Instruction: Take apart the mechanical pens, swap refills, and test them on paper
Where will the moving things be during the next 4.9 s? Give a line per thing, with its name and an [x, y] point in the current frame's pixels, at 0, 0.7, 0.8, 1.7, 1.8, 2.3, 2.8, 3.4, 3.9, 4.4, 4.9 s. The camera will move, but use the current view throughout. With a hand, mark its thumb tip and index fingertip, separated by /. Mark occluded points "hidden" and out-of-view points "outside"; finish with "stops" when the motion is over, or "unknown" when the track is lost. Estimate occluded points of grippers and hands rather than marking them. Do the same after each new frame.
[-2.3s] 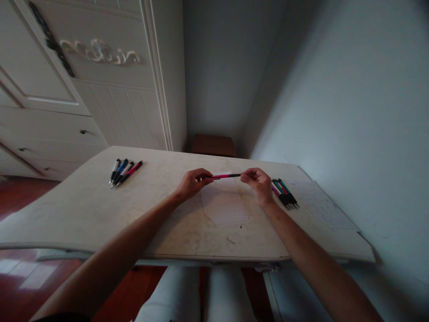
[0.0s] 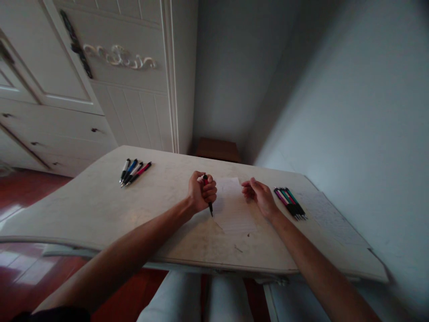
pink pen with black grip: [208, 194] [207, 194] [207, 194] [206, 191] [206, 192] [206, 191] [205, 188] [200, 188] [200, 194] [198, 186] [204, 181]
left hand: [207, 175]/[206, 181] [207, 175]/[205, 180] [206, 174]/[205, 180] [204, 171]/[203, 178] [203, 171]/[202, 178] [203, 172]/[203, 176] [199, 169]/[200, 175] [195, 172]/[195, 177] [196, 176]/[195, 181] [190, 169]/[192, 174] [195, 165]/[199, 169]
right hand: [252, 179]/[243, 185] [251, 179]/[243, 186] [251, 179]/[243, 186] [251, 179]/[242, 187] [251, 180]/[242, 187] [249, 180]/[241, 187] [249, 180]/[241, 188] [247, 183]/[242, 191] [245, 188]/[239, 198] [245, 189]/[240, 197] [247, 188]/[241, 195]

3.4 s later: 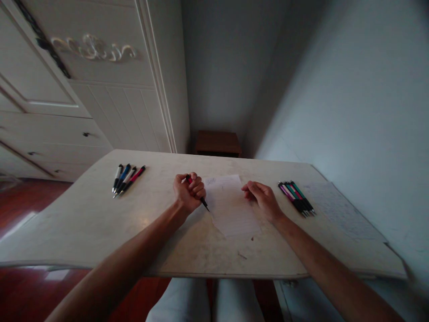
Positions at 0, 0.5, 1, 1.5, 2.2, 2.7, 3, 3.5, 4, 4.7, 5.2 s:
pink pen with black grip: [197, 192] [199, 198] [195, 190] [201, 184] [218, 188] [214, 186] [213, 184] [256, 170] [244, 178] [245, 180] [249, 176]
left hand: [191, 175]/[191, 181] [193, 179]/[192, 185] [185, 172]/[187, 178] [189, 167]/[193, 173] [212, 173]/[217, 170] [212, 173]/[219, 169] [209, 170]/[217, 166] [221, 185]/[220, 177] [222, 192]/[222, 186] stops
right hand: [249, 182]/[243, 190] [246, 189]/[241, 199] [247, 190]/[242, 197] [249, 189]/[243, 195] [235, 201]/[229, 194] [217, 201]/[216, 198] [211, 196]/[214, 196] [241, 175]/[244, 174] [233, 183]/[232, 182] [234, 184]/[233, 184] [235, 180]/[235, 182]

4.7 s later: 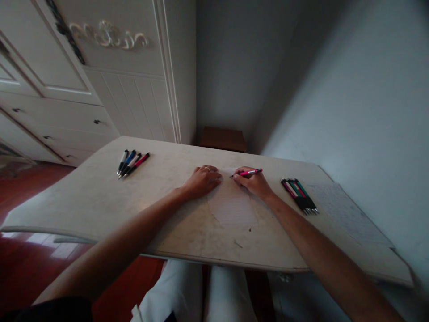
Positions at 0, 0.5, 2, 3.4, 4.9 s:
pink pen with black grip: [247, 173] [251, 169] [247, 172] [246, 174] [260, 163]
right hand: [235, 176]/[235, 177] [237, 172]/[237, 174] [234, 175]/[234, 175] [233, 177]/[233, 179] [262, 152]/[249, 159]

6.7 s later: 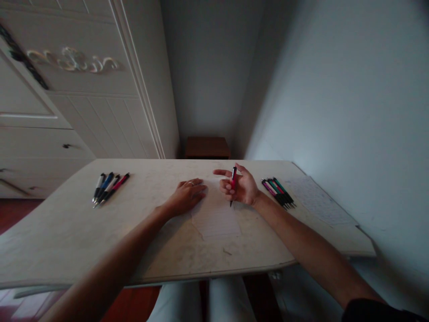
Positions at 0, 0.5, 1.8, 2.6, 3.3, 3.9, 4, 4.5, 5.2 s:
pink pen with black grip: [233, 184] [233, 185] [236, 185] [235, 184] [236, 180] [238, 175] stops
left hand: [204, 194]/[207, 188] [204, 194]/[207, 188] [204, 194]/[207, 188] [204, 194]/[207, 188] [203, 194]/[204, 181] [203, 194]/[204, 178] stops
right hand: [234, 164]/[215, 172] [232, 164]/[214, 174] [236, 164]/[216, 168] [237, 164]/[221, 167] [240, 162]/[224, 165] [249, 158]/[232, 159] [251, 157]/[233, 159] [250, 158]/[234, 160] [245, 159]/[230, 160]

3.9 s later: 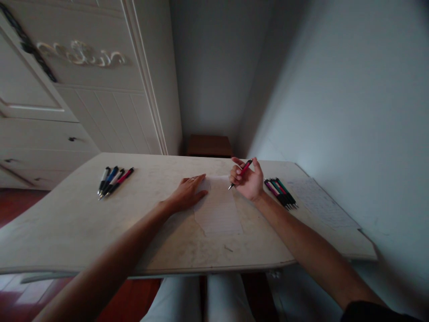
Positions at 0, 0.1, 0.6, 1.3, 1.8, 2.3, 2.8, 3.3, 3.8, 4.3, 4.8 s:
pink pen with black grip: [241, 174] [242, 173] [241, 172] [239, 174] [236, 180] [228, 181] [227, 193] [214, 174] [214, 176] [214, 178] [207, 178]
left hand: [206, 191]/[207, 176] [206, 191]/[206, 176] [207, 192]/[206, 177] [209, 191]/[207, 175] [210, 188]/[211, 176] [215, 194]/[217, 181] [214, 190]/[218, 182] [202, 174]/[203, 176] [202, 176]/[203, 176] [200, 175]/[206, 171] [192, 169]/[197, 168]
right hand: [253, 157]/[237, 158] [255, 156]/[237, 157] [255, 157]/[238, 159] [250, 158]/[234, 159] [240, 163]/[231, 159] [227, 179]/[226, 168] [217, 183]/[213, 191] [231, 163]/[222, 174] [226, 168]/[230, 184] [226, 170]/[230, 185] [220, 177]/[223, 178]

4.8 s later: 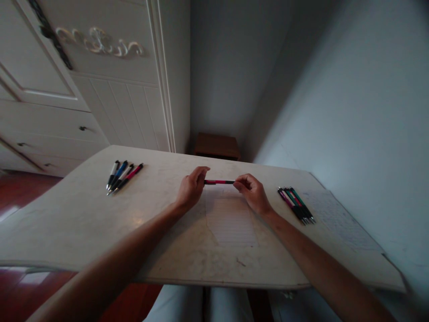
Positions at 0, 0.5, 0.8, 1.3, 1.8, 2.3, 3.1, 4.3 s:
left hand: [205, 171]/[210, 170] [205, 171]/[209, 170] [205, 171]/[209, 170] [204, 170]/[208, 170] [204, 171]/[208, 171] [204, 170]/[207, 171] [207, 172]/[208, 173] [215, 180]/[215, 176]
right hand: [234, 182]/[236, 183] [235, 181]/[237, 182] [240, 177]/[237, 182] [235, 182]/[236, 178] [238, 179]/[239, 182] [246, 178]/[240, 180] [240, 183]/[235, 179] [235, 183]/[232, 191]

